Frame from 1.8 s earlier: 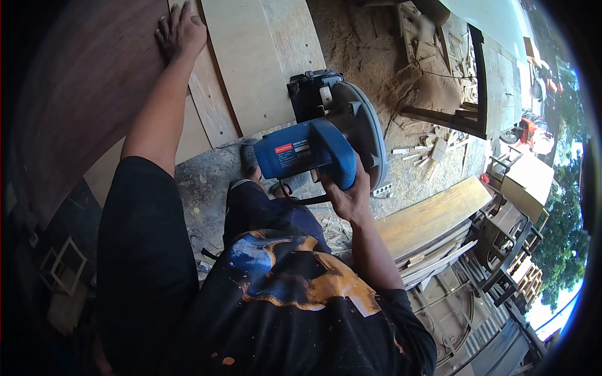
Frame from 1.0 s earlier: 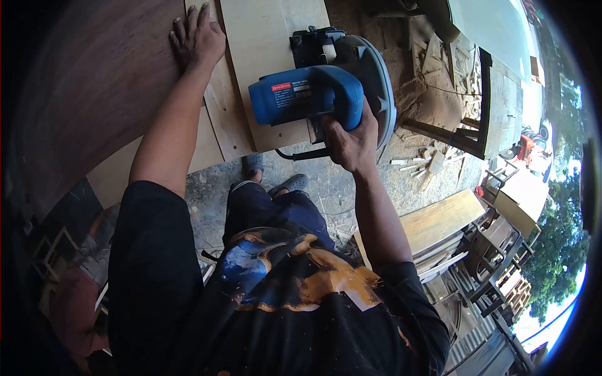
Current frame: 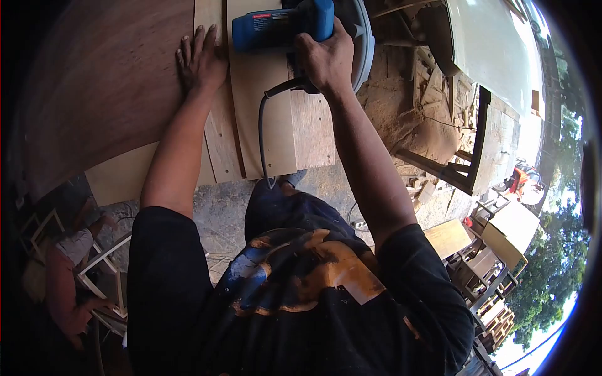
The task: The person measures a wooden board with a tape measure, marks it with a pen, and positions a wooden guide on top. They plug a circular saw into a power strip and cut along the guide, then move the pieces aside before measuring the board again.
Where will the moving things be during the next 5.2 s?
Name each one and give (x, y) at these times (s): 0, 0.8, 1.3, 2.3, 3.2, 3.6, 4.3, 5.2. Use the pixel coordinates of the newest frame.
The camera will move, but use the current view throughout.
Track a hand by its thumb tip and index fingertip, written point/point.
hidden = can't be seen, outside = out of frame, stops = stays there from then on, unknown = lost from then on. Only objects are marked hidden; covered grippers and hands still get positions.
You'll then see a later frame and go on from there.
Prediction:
blue circular saw: (306, 30) outside outside outside outside outside hidden hidden
left hand: (219, 44)/(214, 24) (214, 45)/(213, 23) (214, 43)/(213, 22) (214, 41)/(212, 24) (214, 42)/(212, 26) (214, 40)/(211, 26) (218, 41)/(213, 31) (234, 39)/(220, 21)
right hand: (299, 39)/(312, 24) outside outside outside unknown

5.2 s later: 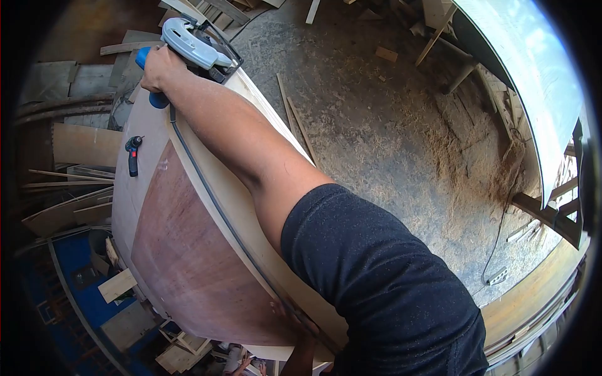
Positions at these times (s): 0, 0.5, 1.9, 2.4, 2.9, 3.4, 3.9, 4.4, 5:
blue circular saw: (186, 55) (185, 56) (510, 348) (496, 260) (438, 180) (425, 170) (423, 174) (430, 176) (430, 176)
L-shaped plywood saw guide: (235, 202) (235, 202) (235, 202) (235, 202) (235, 202) (235, 202) (235, 202) (235, 202) (313, 298)
left hand: (306, 310)/(286, 299) (304, 310)/(284, 299) (330, 321)/(310, 314) (354, 313)/(323, 312) (350, 309)/(319, 306) (352, 307)/(316, 306) (352, 308)/(316, 307) (353, 310)/(324, 309) (301, 374)/(288, 374)
right hand: (149, 82)/(162, 50) (152, 80)/(161, 73) (508, 356)/(515, 349) (496, 260)/(500, 250) (436, 189)/(440, 182) (429, 181)/(428, 172) (421, 193)/(424, 180) (407, 294)/(401, 294) (397, 339)/(404, 321)

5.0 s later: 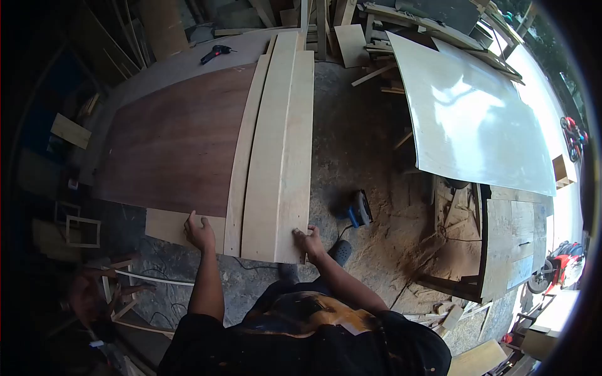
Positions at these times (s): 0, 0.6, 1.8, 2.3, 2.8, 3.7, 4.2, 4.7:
L-shaped plywood saw guide: (276, 146) (261, 149) (445, 228) (516, 326) (520, 302) (498, 297) (498, 297) hidden
left hand: (202, 218)/(192, 212) (194, 232)/(196, 233) (228, 244)/(248, 231) (444, 258)/(449, 252) (466, 258)/(463, 260) (310, 293)/(316, 283) (243, 366)/(242, 359) (226, 314)/(224, 307)
right hand: (295, 229)/(304, 228) (293, 221)/(294, 220) (398, 331)/(417, 314) (447, 362)/(453, 359) (464, 337)/(465, 338) (390, 285)/(389, 281) (286, 288)/(285, 284) (200, 228)/(199, 226)

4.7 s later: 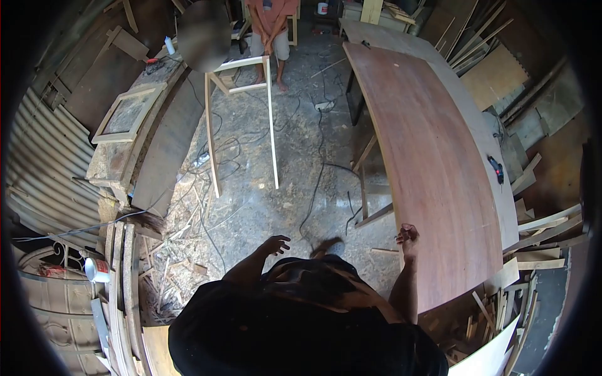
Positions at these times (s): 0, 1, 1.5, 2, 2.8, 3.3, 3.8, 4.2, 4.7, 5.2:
black tape measure with yellow blade: (366, 43) (366, 43) (366, 43) (366, 43) (330, 110) (356, 111) (334, 174) (291, 194) (326, 223) (373, 270)
left hand: (285, 244)/(291, 240) (380, 83)/(383, 84) (369, 48)/(369, 45) (367, 47)/(366, 46) (318, 97)/(319, 97) (363, 126)/(364, 128) (316, 169)/(316, 175) (281, 188)/(286, 202) (317, 212)/(312, 217) (288, 188)/(293, 192)
right hand: (401, 229)/(401, 226) (426, 137)/(426, 137) (388, 89)/(390, 87) (385, 83)/(391, 90) (384, 85)/(384, 85) (364, 100)/(352, 111) (335, 171)/(336, 169) (275, 182)/(273, 182) (319, 226)/(318, 202) (366, 259)/(363, 262)

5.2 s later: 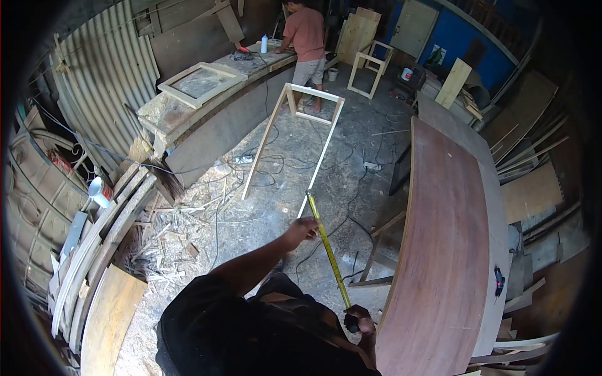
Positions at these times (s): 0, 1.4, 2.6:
black tape measure with yellow blade: (353, 321) (403, 250) (410, 234)
left hand: (318, 221)/(320, 226) (270, 217)/(271, 220) (298, 251)/(297, 253)
right hand: (351, 310)/(347, 312) (408, 240)/(404, 242) (414, 224)/(411, 225)

